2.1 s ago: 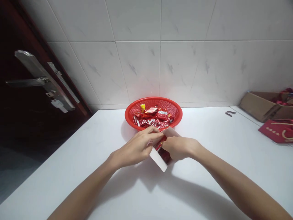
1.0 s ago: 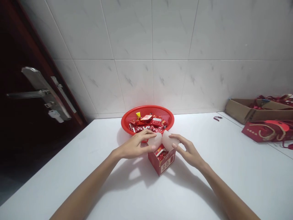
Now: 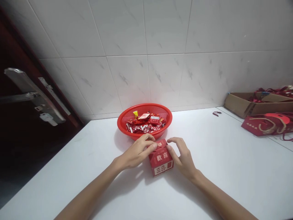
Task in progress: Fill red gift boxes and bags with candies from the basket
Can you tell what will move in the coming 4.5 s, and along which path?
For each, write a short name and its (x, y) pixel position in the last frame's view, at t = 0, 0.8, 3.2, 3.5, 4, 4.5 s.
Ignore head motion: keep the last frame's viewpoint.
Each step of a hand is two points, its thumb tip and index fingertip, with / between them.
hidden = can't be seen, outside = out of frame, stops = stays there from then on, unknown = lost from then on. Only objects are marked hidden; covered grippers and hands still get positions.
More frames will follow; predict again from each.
red gift box: (161, 158) (157, 154) (238, 129) stops
red gift box with cord handles: hidden hidden (120, 186) (161, 165) (168, 165) (165, 153)
left hand: (158, 145)/(158, 152) (154, 150)/(157, 148) (104, 160)/(91, 174) (160, 146)/(156, 154) (169, 150)/(172, 135) (144, 158)/(153, 147)
right hand: (169, 146)/(166, 143) (158, 163)/(157, 149) (186, 147)/(183, 135) (178, 175)/(170, 155) (172, 177)/(168, 160) (174, 155)/(174, 140)

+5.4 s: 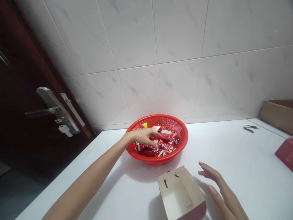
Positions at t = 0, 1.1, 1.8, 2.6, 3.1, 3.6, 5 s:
bunch of red wrapped candies: hidden hidden hidden (157, 133) (159, 133) (158, 134) (165, 124)
left hand: (156, 148)/(163, 138) (161, 130)/(163, 125) (162, 131)/(164, 122) (161, 126)/(160, 123) (160, 126)/(159, 125) (161, 127)/(160, 126) unknown
right hand: (211, 182)/(202, 165) (194, 152)/(189, 143) (163, 132)/(162, 122) (159, 136)/(161, 128) (164, 132)/(163, 127) (161, 132)/(162, 126) (164, 125)/(163, 120)

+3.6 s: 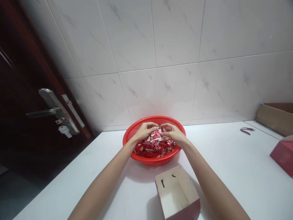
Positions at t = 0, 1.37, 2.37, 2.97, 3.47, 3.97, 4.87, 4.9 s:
red gift box with cord handles: (177, 195) (177, 195) (177, 195) (177, 195) (177, 195) (179, 198) (175, 201) (175, 201)
bunch of red wrapped candies: (156, 135) (163, 125) (174, 119) (172, 125) (177, 129) (196, 125) (178, 184) (178, 184)
right hand: (160, 133)/(160, 127) (162, 126)/(161, 122) (174, 118)/(173, 118) (175, 125)/(171, 120) (179, 130)/(174, 123) (201, 125)/(195, 118) (179, 202)/(179, 190) (179, 203)/(181, 191)

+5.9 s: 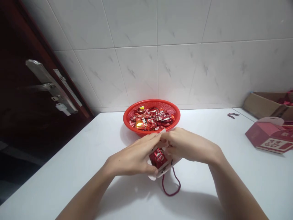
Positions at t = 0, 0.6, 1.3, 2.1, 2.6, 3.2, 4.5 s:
red gift box with cord handles: (163, 161) (164, 162) (164, 163) (165, 162) (167, 164) (168, 164) (168, 171)
bunch of red wrapped candies: (159, 157) (160, 159) (162, 164) (163, 162) (165, 163) stops
red wrapped candy: hidden hidden hidden hidden hidden (161, 116) (180, 157)
left hand: (159, 170)/(166, 149) (156, 170)/(172, 148) (153, 160)/(163, 138) (157, 161)/(168, 141) (158, 145)/(165, 136) (160, 122)/(159, 123) (152, 175)/(166, 165)
right hand: (172, 149)/(163, 152) (174, 153)/(167, 158) (178, 167)/(173, 168) (182, 165)/(184, 169) (187, 167)/(182, 165) (189, 157)/(176, 142) (183, 152)/(181, 160)

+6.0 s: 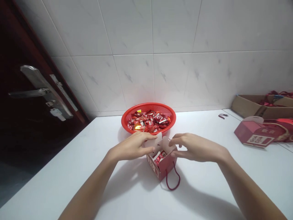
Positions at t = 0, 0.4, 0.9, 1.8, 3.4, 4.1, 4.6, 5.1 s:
red gift box with cord handles: (162, 159) (163, 160) (164, 159) (192, 139) (234, 133) stops
red gift box with cord handles: hidden hidden hidden hidden hidden hidden (133, 162) (161, 158)
left hand: (158, 147)/(155, 151) (162, 154)/(156, 160) (161, 154)/(162, 148) (172, 151)/(169, 142) unknown
right hand: (171, 153)/(171, 154) (168, 151)/(163, 137) (170, 153)/(166, 142) (193, 140)/(192, 127) (193, 144)/(195, 130) (189, 146)/(188, 134) (182, 154)/(181, 140) (175, 171)/(164, 162)

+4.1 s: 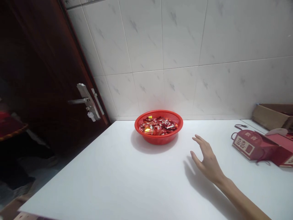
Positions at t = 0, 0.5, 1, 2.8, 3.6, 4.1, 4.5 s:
red gift box with cord handles: hidden (141, 156) (166, 159) (172, 165) stops
right hand: (192, 150)/(192, 138) (185, 157)/(184, 142) (175, 169)/(167, 160) (188, 128)/(186, 128) (169, 113)/(171, 113) (166, 113)/(166, 115) (169, 111)/(170, 112)

